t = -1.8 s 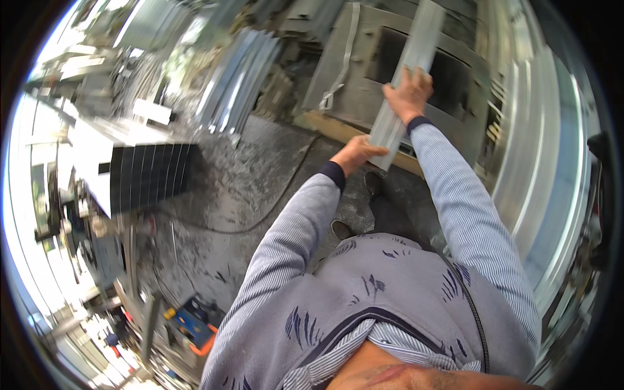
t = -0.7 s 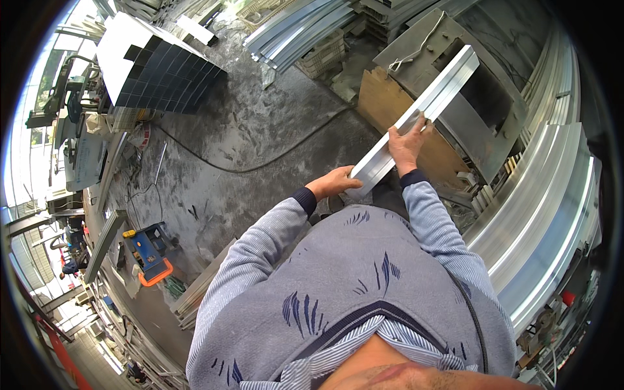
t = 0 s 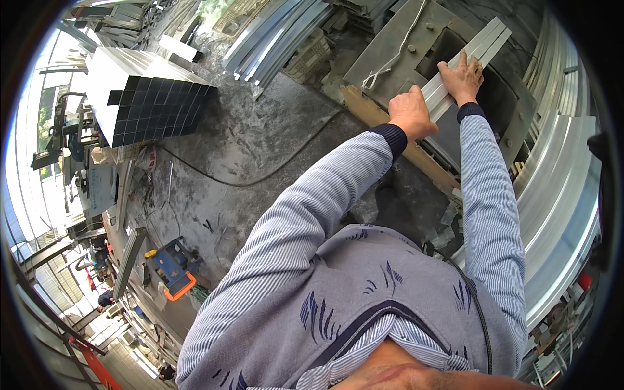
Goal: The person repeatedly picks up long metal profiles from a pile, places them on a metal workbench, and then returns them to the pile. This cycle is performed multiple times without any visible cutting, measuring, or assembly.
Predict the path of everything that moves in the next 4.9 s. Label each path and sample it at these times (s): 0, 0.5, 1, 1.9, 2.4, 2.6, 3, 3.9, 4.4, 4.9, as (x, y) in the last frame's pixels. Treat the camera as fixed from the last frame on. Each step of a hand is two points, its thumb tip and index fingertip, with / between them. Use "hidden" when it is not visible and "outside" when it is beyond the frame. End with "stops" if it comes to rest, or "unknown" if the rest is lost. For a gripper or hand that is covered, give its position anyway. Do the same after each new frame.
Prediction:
long silver aluminum profiles: (460, 74) (422, 110) (387, 145) (458, 72) (416, 123) (397, 150) (381, 172) (377, 178) (377, 173) (378, 178)
left hand: (432, 131)/(412, 102) (363, 196)/(350, 173) (328, 226)/(315, 211) (421, 133)/(406, 107) (355, 208)/(342, 186) (338, 229)/(325, 207) (326, 242)/(313, 221) (319, 233)/(326, 221) (327, 234)/(333, 229) (332, 245)/(336, 239)
right hand: (443, 63)/(462, 49) (379, 135)/(404, 111) (336, 182)/(359, 157) (434, 70)/(450, 53) (368, 151)/(387, 129) (350, 178)/(368, 156) (340, 198)/(358, 171) (355, 193)/(359, 186) (357, 202)/(371, 188) (360, 205)/(390, 187)

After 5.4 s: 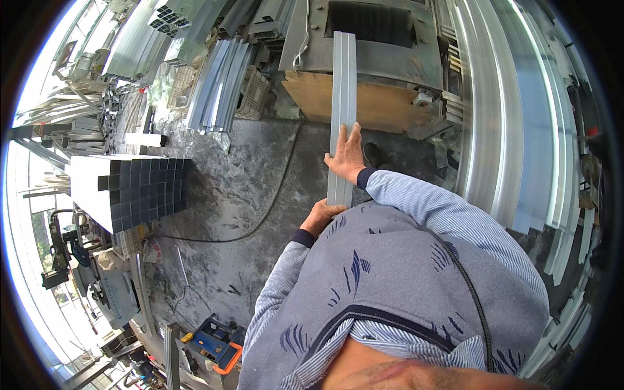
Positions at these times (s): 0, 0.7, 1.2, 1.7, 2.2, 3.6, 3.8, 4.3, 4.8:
long silver aluminum profiles: (343, 115) (348, 23) (342, 37) (341, 86) (340, 61) (335, 94) (332, 78) (347, 16) (345, 28)
left hand: (346, 208)/(346, 203) (353, 61)/(349, 66) (345, 106)/(343, 108) (340, 173)/(338, 171) (342, 142)/(339, 144) (331, 187)/(327, 185) (327, 171)/(325, 169) (348, 79)/(324, 76) (350, 105)/(326, 94)
right hand: (329, 155)/(346, 125) (336, 24)/(349, 10) (329, 59)/(340, 38) (325, 121)/(339, 96) (326, 91)/(338, 67) (317, 136)/(332, 106) (314, 112)/(330, 83) (338, 26)/(351, 6) (327, 55)/(331, 34)

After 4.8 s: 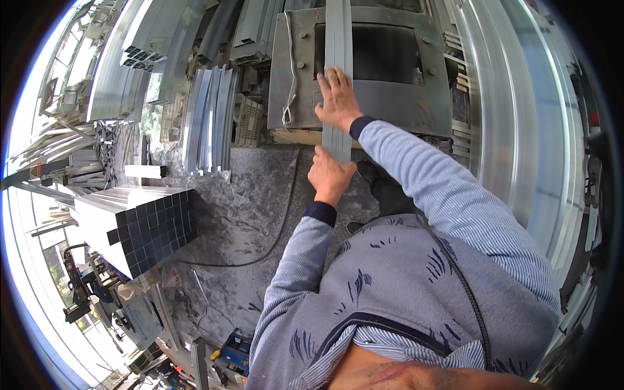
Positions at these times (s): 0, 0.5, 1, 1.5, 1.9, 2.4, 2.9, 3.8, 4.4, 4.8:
long silver aluminum profiles: (338, 68) (332, 137) (324, 118) (341, 47) (338, 91) (325, 162) (310, 213) (342, 105) (343, 114) (342, 147)
left hand: (351, 166)/(324, 154) (341, 234)/(320, 226) (335, 221)/(313, 213) (350, 122)/(323, 111) (346, 197)/(322, 187) (328, 252)/(306, 246) (285, 297)/(267, 282) (353, 191)/(344, 185) (347, 205)/(343, 195) (343, 240)/(338, 231)
right hand: (320, 104)/(321, 76) (318, 194)/(315, 165) (320, 183)/(307, 154) (331, 69)/(329, 44) (331, 154)/(324, 122) (336, 219)/(311, 201) (327, 209)/(301, 204) (327, 102)/(355, 83) (327, 122)/(338, 95) (326, 165)/(337, 138)

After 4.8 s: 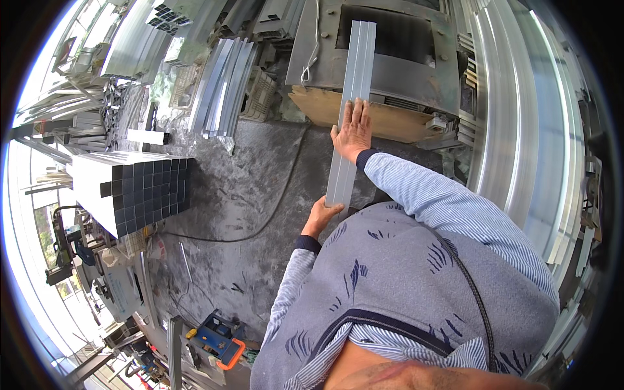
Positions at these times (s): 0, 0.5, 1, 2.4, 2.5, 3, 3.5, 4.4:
long silver aluminum profiles: (354, 112) (353, 76) (358, 52) (356, 51) (361, 42) (355, 71) (346, 117) (356, 55)
left hand: (344, 206)/(339, 199) (349, 177)/(343, 172) (358, 123)/(350, 120) (356, 122)/(343, 117) (359, 112)/(336, 100) (352, 172)/(330, 158) (340, 217)/(320, 210) (353, 150)/(331, 135)
right hand: (336, 127)/(350, 103) (336, 93)/(349, 70) (345, 46)/(363, 28) (360, 32)/(370, 27) (349, 24)/(362, 7) (337, 92)/(344, 66) (325, 155)/(333, 123) (336, 77)/(344, 50)

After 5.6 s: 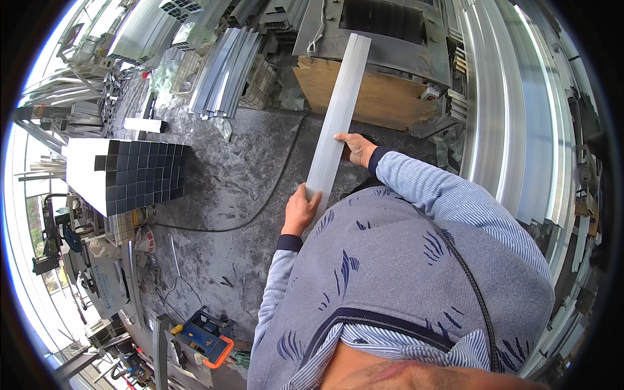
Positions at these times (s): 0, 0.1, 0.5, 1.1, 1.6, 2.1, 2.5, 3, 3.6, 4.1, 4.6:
long silver aluminum profiles: (338, 122) (339, 122) (339, 119) (340, 114) (343, 104) (357, 34) (357, 28) (352, 69) (352, 63) (369, 16) (358, 51)
left hand: (320, 196)/(307, 189) (313, 193)/(309, 188) (319, 191)/(318, 185) (334, 201)/(334, 197) (333, 196)/(332, 193) (356, 90)/(352, 91) (357, 81)/(353, 84) (345, 158)/(341, 155) (346, 153)/(344, 151) (365, 67)/(363, 69) (354, 126)/(351, 124)
right hand: (332, 136)/(328, 136) (332, 135)/(330, 137) (331, 136)/(333, 138) (335, 140)/(340, 132) (327, 133)/(336, 102) (343, 36)/(351, 17) (344, 29)/(352, 12) (335, 94)/(343, 67) (335, 91)/(344, 65) (355, 21)/(364, 7) (344, 67)/(353, 45)

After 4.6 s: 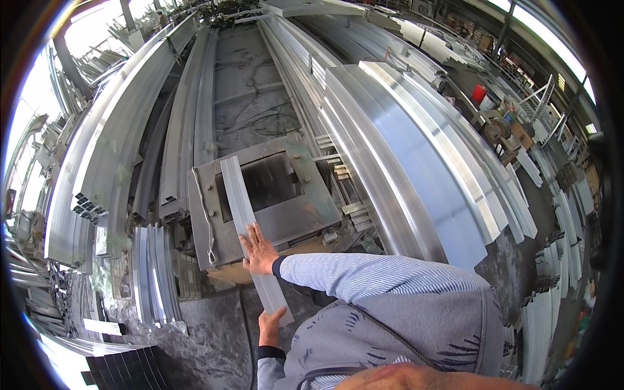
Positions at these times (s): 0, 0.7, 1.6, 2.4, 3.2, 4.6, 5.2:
long silver aluminum profiles: (250, 239) (252, 274) (236, 194) (257, 264) (231, 195) (268, 308) (277, 364)
left hand: (283, 308)/(281, 305) (292, 348)/(288, 343) (260, 259)/(237, 258) (296, 338)/(274, 338) (257, 254)/(235, 253) (304, 372)/(283, 372) outside
right hand: (246, 261)/(243, 234) (249, 301)/(246, 273) (227, 218)/(227, 190) (256, 301)/(250, 274) (223, 213)/(222, 189) (275, 329)/(264, 303) (268, 356)/(268, 353)

